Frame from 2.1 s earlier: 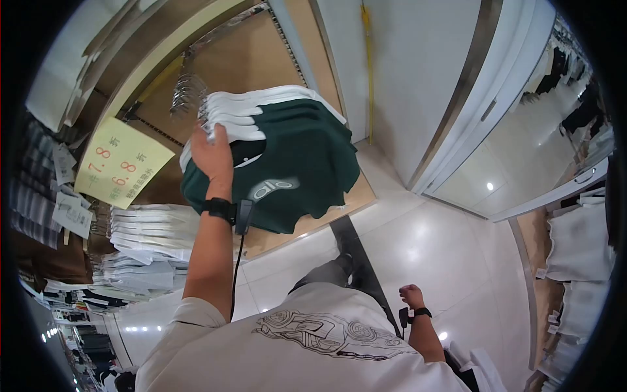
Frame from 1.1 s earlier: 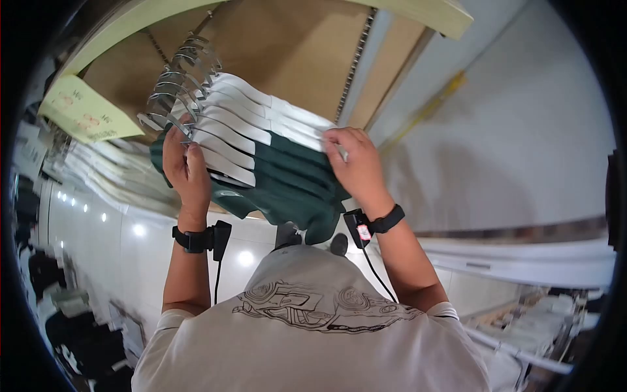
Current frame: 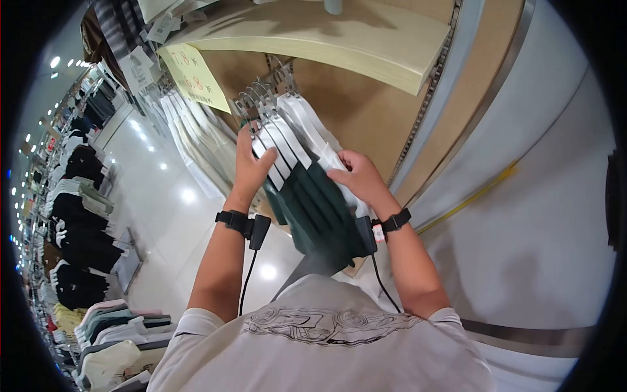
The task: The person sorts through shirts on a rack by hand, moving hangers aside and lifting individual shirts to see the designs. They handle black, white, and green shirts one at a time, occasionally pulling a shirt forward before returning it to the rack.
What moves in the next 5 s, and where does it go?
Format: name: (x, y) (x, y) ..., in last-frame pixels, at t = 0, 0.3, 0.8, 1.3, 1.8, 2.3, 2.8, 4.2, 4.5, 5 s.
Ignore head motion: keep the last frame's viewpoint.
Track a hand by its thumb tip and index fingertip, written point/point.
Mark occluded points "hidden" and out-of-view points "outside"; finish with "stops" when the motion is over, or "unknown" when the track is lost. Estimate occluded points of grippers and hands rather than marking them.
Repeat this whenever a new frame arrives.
white T-shirt on hanger: (331, 169) (352, 188) (401, 270) (389, 286) (329, 217) (293, 169) (299, 186) (305, 207) stops
white T-shirt on hanger: (321, 140) (321, 140) (321, 140) (321, 140) (321, 140) (321, 140) (321, 140) (331, 147) (383, 205) (410, 274)
dark green T-shirt on hanger: (292, 216) (301, 217) (297, 221) (295, 218) (288, 214) (283, 208) (279, 208) (287, 214) stops
left hand: (271, 150)/(256, 124) (269, 151)/(253, 126) (266, 152)/(256, 129) (268, 150)/(254, 128) (269, 151)/(253, 129) (258, 141)/(248, 118) (276, 147)/(255, 122) (266, 131)/(260, 121) (264, 130)/(264, 126) (261, 131)/(270, 126)
right hand: (329, 171)/(330, 164) (376, 213)/(380, 201) (454, 303)/(461, 287) (466, 312)/(469, 294) (397, 235)/(399, 215) (322, 188)/(327, 172) (315, 212)/(325, 199) (357, 180)/(359, 167) (417, 232)/(422, 221) (478, 307)/(479, 292)

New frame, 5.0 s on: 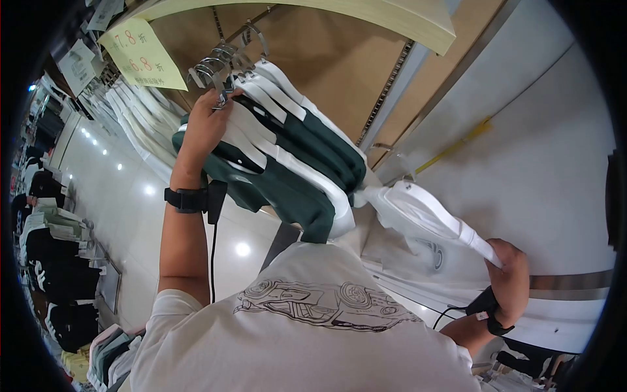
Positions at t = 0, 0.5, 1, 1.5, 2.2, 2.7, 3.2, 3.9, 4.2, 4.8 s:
white T-shirt on hanger: (423, 235) (408, 236) (416, 222) (407, 190) (327, 142) (334, 159) (347, 180) (351, 233) stops
white T-shirt on hanger: (315, 113) (315, 113) (315, 113) (315, 113) (315, 113) (315, 113) (315, 113) (308, 114) (308, 101) (372, 172)
dark green T-shirt on hanger: (265, 191) (262, 191) (256, 197) (267, 196) (260, 186) (254, 188) (228, 172) stops
dark green T-shirt on hanger: (323, 134) (323, 134) (323, 134) (323, 134) (323, 134) (323, 134) (323, 134) (323, 134) (316, 151) (321, 130)
left hand: (228, 100)/(237, 92) (230, 98)/(239, 93) (236, 101)/(245, 105) (238, 100)/(241, 102) (234, 103)/(224, 76) (237, 99)/(229, 82) (299, 154)/(302, 131) (310, 154)/(302, 128) (316, 150)/(307, 130) (333, 138)/(321, 119)
right hand: (490, 259)/(489, 244) (481, 242)/(479, 224) (477, 230)/(473, 212) (427, 196)/(417, 178) (324, 161)/(325, 144) (311, 168)/(318, 166) (316, 189)/(325, 188) (317, 136)/(319, 128) (335, 134)/(338, 123) (390, 203)/(395, 197)

